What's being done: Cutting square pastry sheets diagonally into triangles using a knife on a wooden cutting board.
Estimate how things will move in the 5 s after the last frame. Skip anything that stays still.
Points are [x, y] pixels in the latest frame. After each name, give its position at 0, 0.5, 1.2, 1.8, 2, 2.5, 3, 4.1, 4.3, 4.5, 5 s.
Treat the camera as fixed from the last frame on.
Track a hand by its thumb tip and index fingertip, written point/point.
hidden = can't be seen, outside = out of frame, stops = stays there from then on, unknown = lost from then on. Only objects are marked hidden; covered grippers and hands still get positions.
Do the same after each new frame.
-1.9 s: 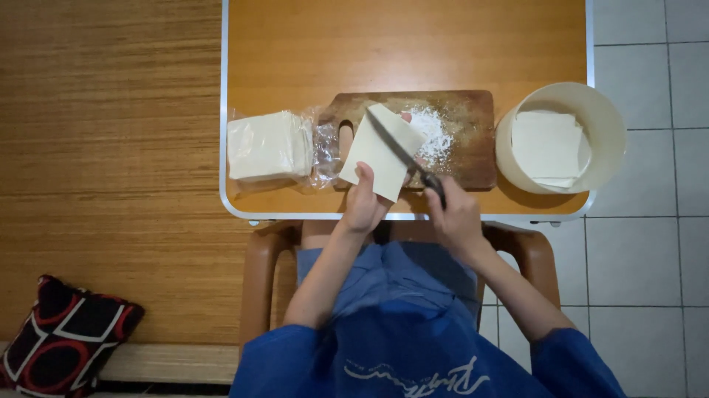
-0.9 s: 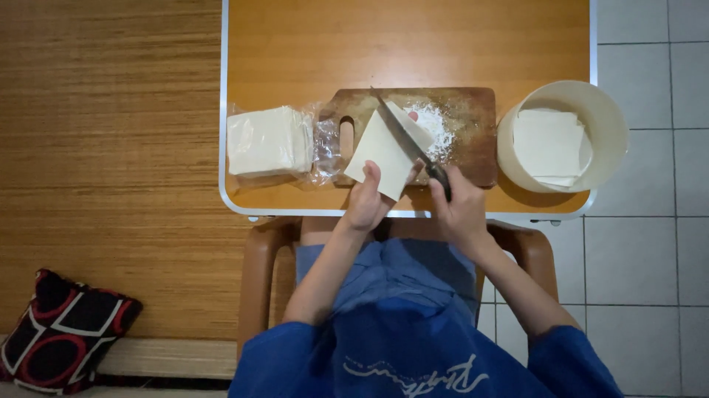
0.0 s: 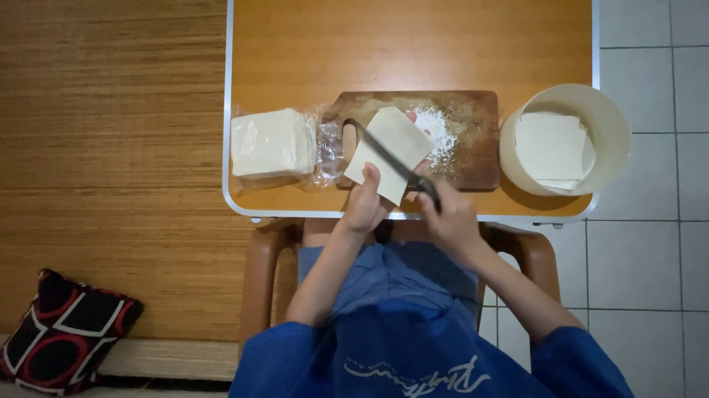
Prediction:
black-handled kitchen knife: [399, 166] [440, 129] [408, 161] [410, 153] [434, 134] [398, 165] [438, 136] [440, 125] [424, 154] [404, 170] [396, 172]
left hand: [365, 155]/[403, 140] [360, 158]/[403, 140] [359, 154]/[400, 110] [358, 150]/[399, 131] [349, 146]/[393, 127] [359, 146]/[403, 128] [359, 156]/[399, 141] [363, 157]/[396, 142] [360, 147]/[401, 130] [360, 160]/[389, 145] [358, 159]/[393, 143]
right hand: [412, 193]/[419, 193] [451, 167]/[452, 175] [420, 190]/[426, 182] [424, 183]/[429, 185] [447, 167]/[447, 172] [414, 192]/[420, 199] [450, 174]/[451, 179] [453, 165]/[455, 170] [440, 182]/[445, 184] [421, 198]/[427, 197] [410, 203]/[421, 203]

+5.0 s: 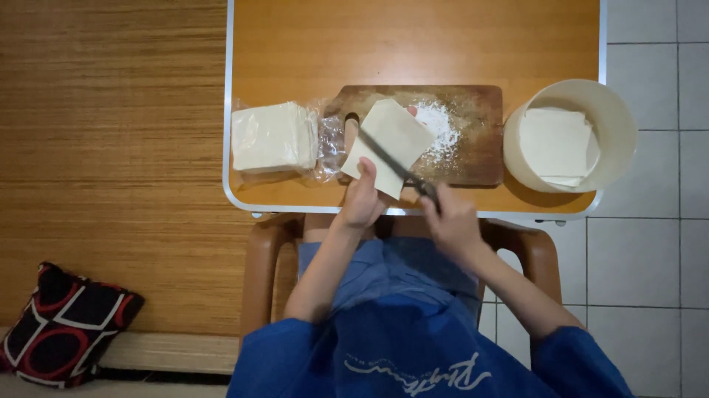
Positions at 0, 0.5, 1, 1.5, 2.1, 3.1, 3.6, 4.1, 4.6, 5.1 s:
black-handled kitchen knife: [399, 169] [396, 169] [405, 164] [408, 161] [410, 164] [417, 155] [415, 152] [416, 152] [452, 133] [412, 150]
left hand: [361, 156]/[397, 141] [365, 151]/[398, 135] [368, 153]/[403, 134] [367, 157]/[406, 137] [361, 155]/[396, 135] [371, 146]/[412, 132] [370, 151]/[410, 142] [362, 146]/[408, 132] [353, 144]/[408, 126] [351, 140]/[397, 117]
right hand: [413, 201]/[424, 201] [412, 201]/[420, 198] [420, 195]/[429, 198] [423, 190]/[427, 192] [423, 192]/[431, 197] [424, 185]/[428, 190] [428, 187]/[433, 190] [430, 185]/[431, 188] [461, 167]/[460, 174] [422, 183]/[428, 185]

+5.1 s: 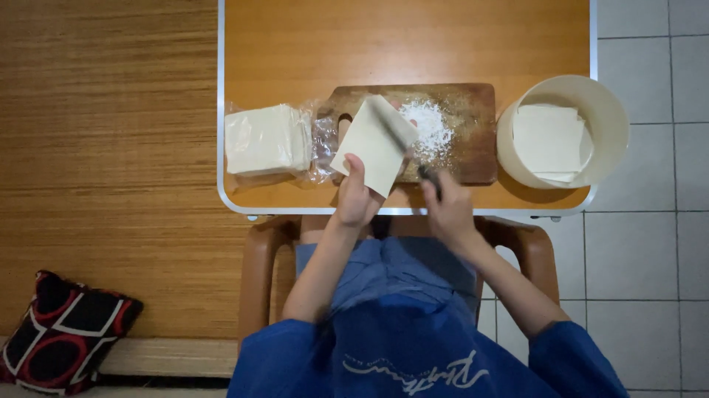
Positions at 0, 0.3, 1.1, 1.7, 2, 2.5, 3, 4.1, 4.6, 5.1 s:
black-handled kitchen knife: [407, 150] [420, 146] [418, 152] [440, 123] [405, 167] [410, 161] [405, 157] [404, 161] [407, 160] [448, 124]
square pale pastry sheet: [374, 145] [373, 145] [387, 149] [388, 155] [386, 156] [389, 158] [391, 157] [386, 153] [390, 153] [376, 146]
left hand: [344, 142]/[389, 118] [338, 146]/[380, 124] [360, 158]/[394, 144] [365, 167]/[400, 158] [364, 161]/[395, 151] [368, 160]/[400, 153] [367, 156]/[401, 148] [359, 153]/[397, 140] [367, 154]/[403, 143] [339, 139]/[387, 127]
right hand: [417, 183]/[423, 185] [439, 178]/[439, 187] [427, 178]/[436, 188] [449, 165]/[450, 170] [413, 186]/[422, 190] [417, 186]/[425, 186] [415, 185]/[424, 187] [413, 190]/[421, 192] [413, 185]/[420, 186] [453, 165]/[470, 157]

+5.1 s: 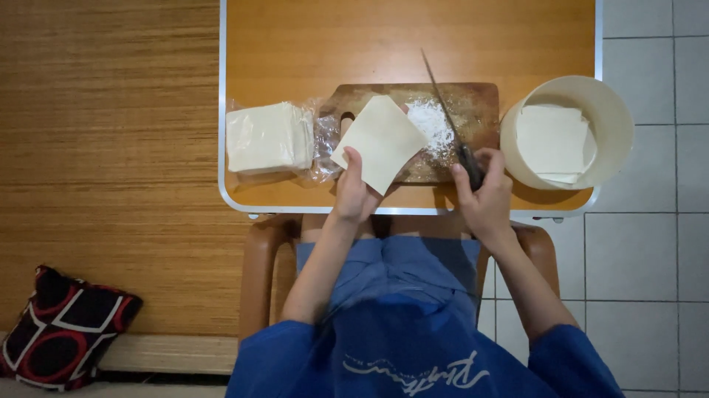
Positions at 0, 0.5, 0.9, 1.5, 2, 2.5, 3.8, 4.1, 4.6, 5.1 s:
black-handled kitchen knife: [451, 123] [484, 102] [492, 85] [400, 137] [410, 165] [396, 165] [410, 141] [414, 146] [435, 132] [465, 127]
square pale pastry sheet: [379, 144] [403, 148] [411, 139] [401, 147] [390, 158] [387, 154] [394, 153] [395, 150] [393, 150] [386, 150]
left hand: [341, 136]/[390, 125] [418, 159]/[403, 150] [399, 154]/[369, 111] [353, 122]/[409, 121] [363, 132]/[399, 112] [373, 152]/[390, 109] [387, 138]/[412, 125] [394, 137]/[414, 129] [379, 151]/[397, 140] [364, 144]/[408, 143]
right hand: [456, 165]/[473, 156] [457, 160]/[475, 151] [435, 151]/[468, 139] [393, 191]/[415, 177] [435, 191]/[436, 203] [419, 197]/[428, 192] [424, 177]/[436, 184] [420, 176]/[431, 184] [448, 166]/[448, 175] [472, 171]/[491, 161]

